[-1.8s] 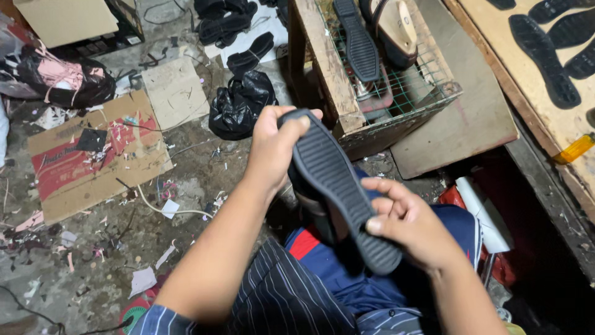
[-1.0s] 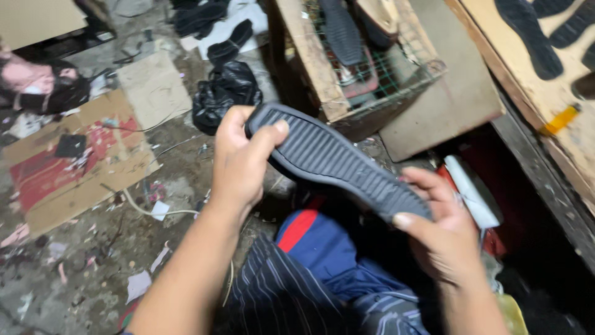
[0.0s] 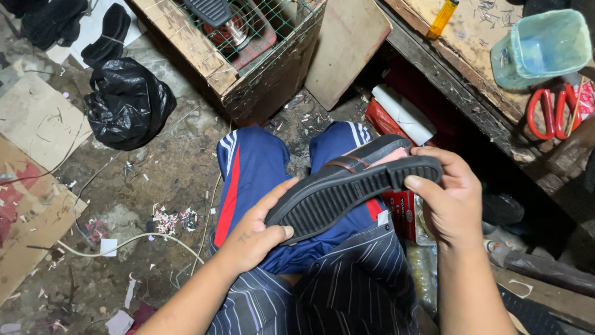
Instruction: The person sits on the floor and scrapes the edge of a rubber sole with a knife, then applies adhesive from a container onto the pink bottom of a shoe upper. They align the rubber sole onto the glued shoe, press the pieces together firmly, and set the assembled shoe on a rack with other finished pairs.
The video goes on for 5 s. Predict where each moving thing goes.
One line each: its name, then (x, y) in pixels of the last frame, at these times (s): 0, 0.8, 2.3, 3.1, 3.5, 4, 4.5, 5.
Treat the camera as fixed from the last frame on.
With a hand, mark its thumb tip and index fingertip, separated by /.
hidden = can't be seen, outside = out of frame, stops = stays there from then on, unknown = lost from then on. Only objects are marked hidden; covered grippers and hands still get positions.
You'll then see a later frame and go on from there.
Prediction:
black shoe with ribbed rubber sole: (349, 189) (345, 188) (322, 195) (311, 199) (300, 206) (298, 210) stops
left hand: (287, 234)/(299, 182) (284, 235)/(298, 185) (334, 106)/(349, 122) (311, 114)/(333, 122) (291, 138)/(317, 136) (292, 150)/(315, 146) (286, 167)/(315, 151) (310, 225)/(313, 171)
right hand: (412, 184)/(422, 155) (400, 175)/(404, 151) (359, 150)/(349, 135) (343, 181)/(341, 138) (338, 211)/(339, 178) (336, 213)/(339, 184) (335, 219)/(339, 188) (328, 226)/(332, 196)

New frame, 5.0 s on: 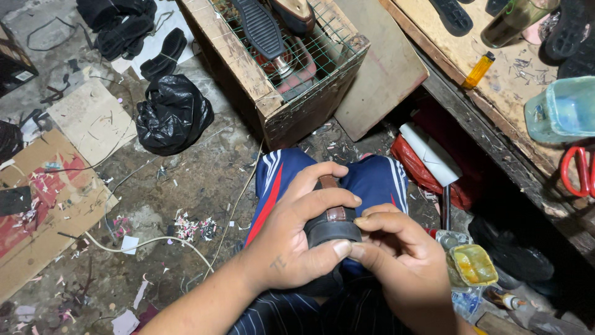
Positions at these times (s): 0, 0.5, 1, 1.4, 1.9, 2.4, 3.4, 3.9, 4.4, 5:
black shoe with ribbed rubber sole: (329, 237) (328, 238) (331, 210) (332, 208) (329, 209) (323, 215) stops
left hand: (345, 252)/(353, 202) (342, 252)/(353, 206) (334, 229)/(328, 180) (327, 229)/(325, 185) (316, 227)/(311, 192) (280, 223)/(280, 201) (284, 219)/(283, 192) (285, 219)/(282, 193) (285, 223)/(282, 196) (266, 186)/(265, 162)
right hand: (356, 256)/(363, 227) (355, 257)/(367, 223) (343, 236)/(350, 198) (331, 233)/(343, 209) (321, 234)/(339, 206) (296, 234)/(307, 201) (324, 229)/(333, 210) (325, 222)/(335, 213) (310, 224)/(318, 204) (316, 195)/(323, 175)

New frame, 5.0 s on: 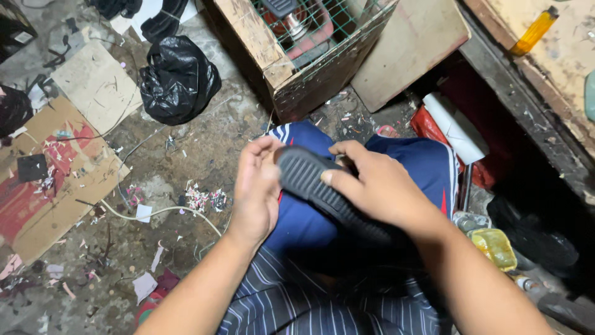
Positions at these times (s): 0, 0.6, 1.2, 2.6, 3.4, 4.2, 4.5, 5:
black shoe with ribbed rubber sole: (335, 197) (354, 197) (344, 196) (336, 198) (343, 200) (346, 203) (346, 203) (357, 205)
left hand: (274, 168)/(273, 141) (354, 225)/(382, 166) (338, 207)/(350, 178) (362, 214)/(365, 185) (361, 212)/(361, 192) (364, 229)/(357, 192) (363, 230)/(357, 194) (360, 235)/(360, 193)
right hand: (329, 178)/(337, 155) (397, 211)/(369, 191) (364, 210)/(378, 188) (370, 221)/(380, 204) (379, 226)/(393, 207) (382, 229)/(402, 212) (381, 227)/(399, 204) (381, 249)/(394, 183)

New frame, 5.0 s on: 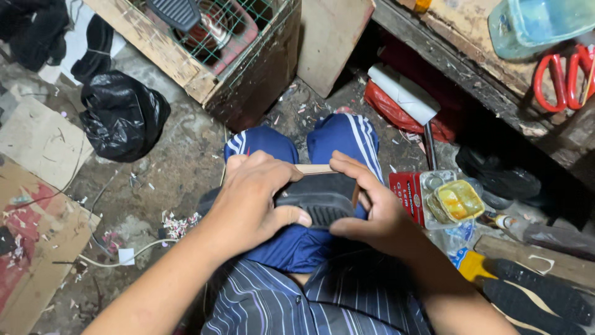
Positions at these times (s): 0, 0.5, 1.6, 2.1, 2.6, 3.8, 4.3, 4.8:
black shoe with ribbed rubber sole: (299, 195) (303, 212) (289, 205) (286, 204) (283, 205) (287, 202) (294, 157) (302, 187)
left hand: (307, 224)/(297, 183) (304, 251)/(288, 200) (281, 231)/(266, 181) (276, 221)/(267, 200) (278, 217)/(263, 198) (207, 209)/(182, 188) (310, 211)/(266, 129) (281, 228)/(293, 159)
right hand: (334, 231)/(333, 165) (332, 256)/(321, 187) (329, 219)/(317, 184) (309, 216)/(308, 195) (303, 216)/(301, 196) (303, 191)/(296, 172) (329, 178)/(308, 169) (313, 248)/(310, 227)

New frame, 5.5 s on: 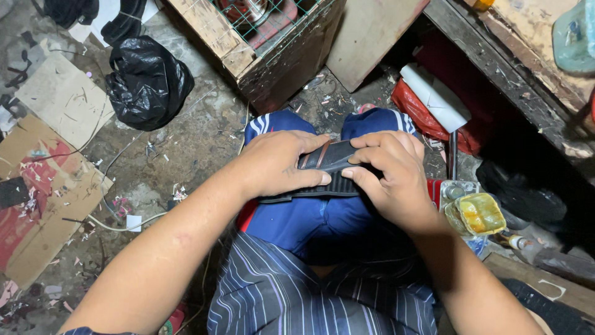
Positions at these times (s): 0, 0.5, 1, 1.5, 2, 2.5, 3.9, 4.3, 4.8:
black shoe with ribbed rubber sole: (333, 169) (335, 169) (342, 170) (344, 170) (349, 171) (356, 171) (305, 179) (301, 180) (302, 184)
left hand: (326, 183)/(328, 136) (325, 182)/(326, 146) (342, 187)/(343, 144) (354, 177)/(350, 147) (367, 182)/(362, 146) (367, 186)/(370, 146) (287, 187)/(280, 166) (288, 182)/(278, 172) (281, 191)/(268, 168)
right hand: (347, 172)/(355, 162) (344, 174)/(356, 160) (368, 176)/(374, 152) (363, 175)/(373, 158) (379, 181)/(392, 163) (392, 183)/(400, 164) (320, 191)/(325, 166) (308, 187)/(316, 171) (295, 190)/(301, 164)

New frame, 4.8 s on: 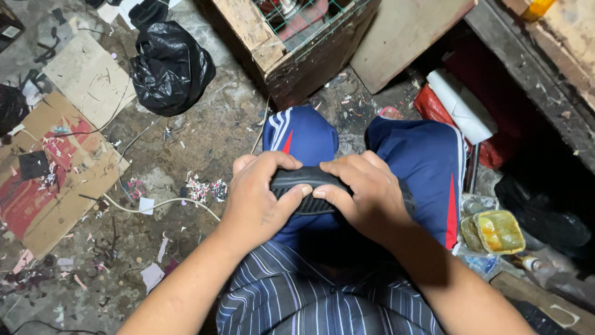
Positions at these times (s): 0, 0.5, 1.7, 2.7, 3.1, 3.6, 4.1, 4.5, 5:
black shoe with ribbed rubber sole: (324, 189) (322, 191) (348, 183) (414, 208) (416, 200) (413, 208) (411, 211) (411, 214) (399, 214)
left hand: (302, 193)/(291, 169) (290, 203)/(281, 170) (374, 206)/(347, 100) (441, 216)/(446, 175) (428, 223)/(451, 177) (440, 234)/(447, 177) (440, 239)/(439, 198) (440, 231)/(436, 198) (417, 234)/(415, 193)
right hand: (317, 195)/(325, 168) (313, 205)/(317, 178) (381, 159)/(379, 147) (448, 208)/(455, 187) (455, 209)/(462, 189) (447, 217)/(454, 200) (460, 222)/(459, 207) (446, 221)/(465, 204) (424, 231)/(452, 214)

